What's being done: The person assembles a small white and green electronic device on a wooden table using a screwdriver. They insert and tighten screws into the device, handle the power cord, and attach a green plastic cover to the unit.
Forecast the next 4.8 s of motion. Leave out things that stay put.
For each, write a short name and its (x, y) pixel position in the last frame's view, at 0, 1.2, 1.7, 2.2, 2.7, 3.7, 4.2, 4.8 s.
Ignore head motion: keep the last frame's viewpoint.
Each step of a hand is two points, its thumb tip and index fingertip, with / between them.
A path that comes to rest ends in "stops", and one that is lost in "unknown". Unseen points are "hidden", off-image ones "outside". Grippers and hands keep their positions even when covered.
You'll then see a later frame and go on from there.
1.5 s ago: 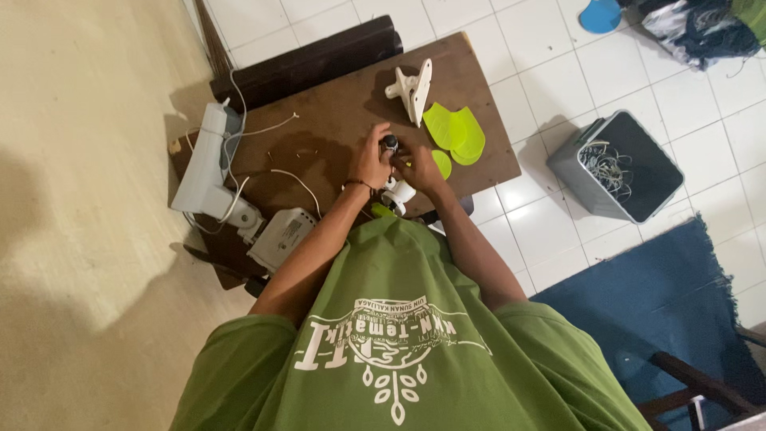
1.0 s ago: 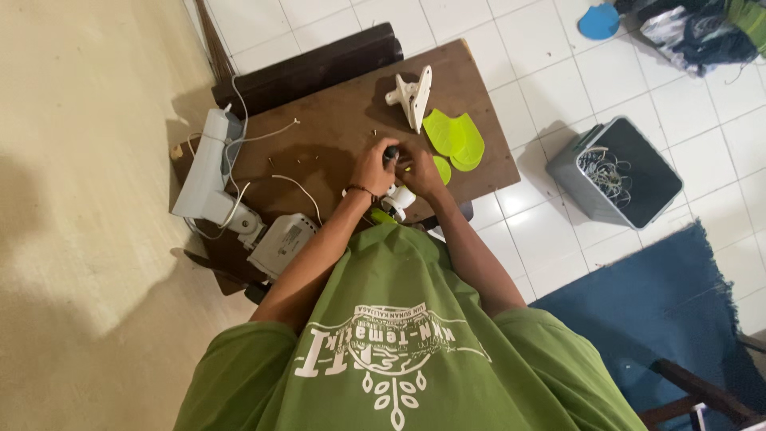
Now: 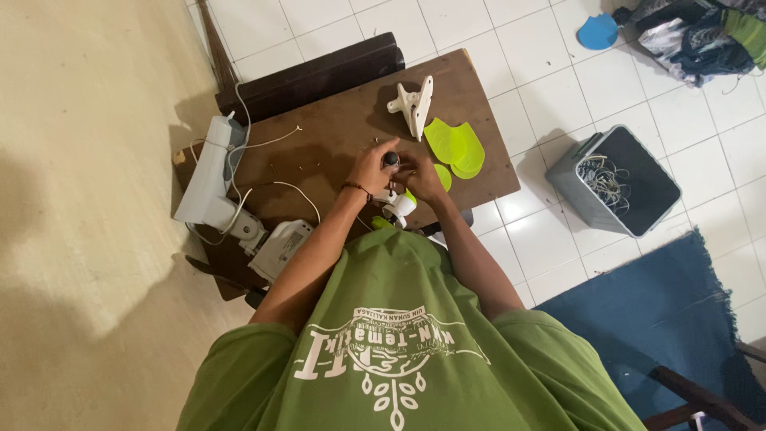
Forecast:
black-handled screwdriver: (390, 160) (388, 164) (389, 165) (388, 165) (389, 168) stops
left hand: (395, 168)/(397, 138) (387, 168)/(397, 148) (397, 169)/(396, 149) (398, 170)/(390, 154) (396, 175)/(393, 155) (399, 182)/(407, 168) (398, 177)/(397, 164) (389, 183)/(404, 139)
right hand: (392, 177)/(390, 159) (390, 175)/(391, 160) (392, 179)/(390, 161) (390, 181)/(391, 162) (390, 180)/(396, 164) (392, 191)/(394, 167) (388, 191)/(392, 170) (390, 194)/(387, 177)

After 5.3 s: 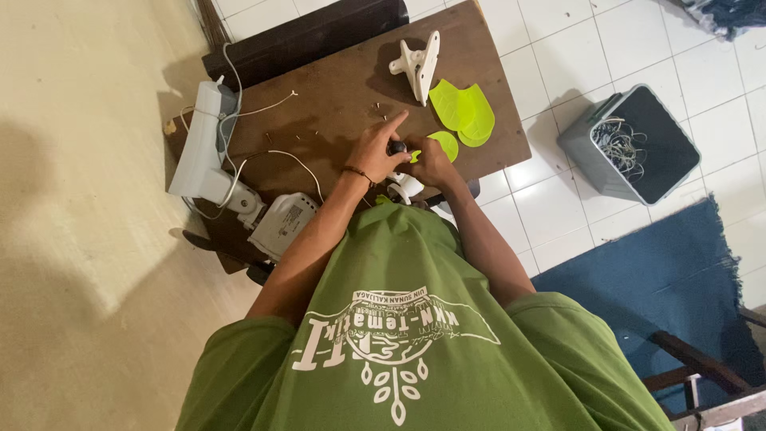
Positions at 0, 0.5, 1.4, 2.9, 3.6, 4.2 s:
black-handled screwdriver: (397, 147) (403, 155) (418, 156) (422, 149) (447, 155) (471, 217)
left hand: (409, 159)/(406, 109) (406, 165)/(415, 126) (415, 162)/(428, 148) (413, 155)/(423, 133) (388, 167)/(393, 139) (361, 172)/(360, 158)
right hand: (399, 169)/(401, 147) (401, 167)/(400, 153) (413, 162)/(419, 149) (412, 158)/(417, 147) (431, 161)/(433, 159) (456, 223)/(457, 224)

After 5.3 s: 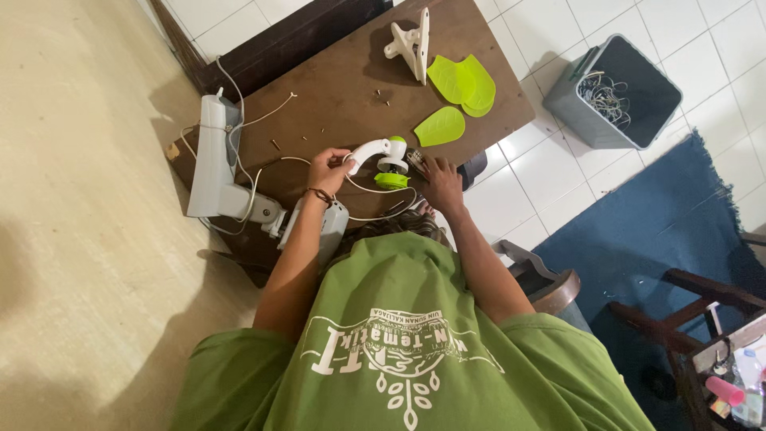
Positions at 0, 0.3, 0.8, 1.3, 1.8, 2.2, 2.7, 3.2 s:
white power cord: (377, 219) (377, 219) (377, 219) (377, 219) (388, 185) (394, 186) (388, 193) (387, 204)
left hand: (354, 163)/(349, 155) (350, 157)/(355, 151) (345, 150)/(348, 141) (354, 164)/(344, 150) (361, 178)/(362, 171) (363, 190)/(367, 186) (362, 193)/(364, 187) (382, 218)/(382, 211)
right hand: (420, 183)/(425, 157) (404, 190)/(397, 155) (401, 181)/(395, 155) (399, 179)/(396, 150) (404, 175)/(412, 147) (420, 171)/(421, 150) (423, 174)/(414, 154) (431, 183)/(420, 163)

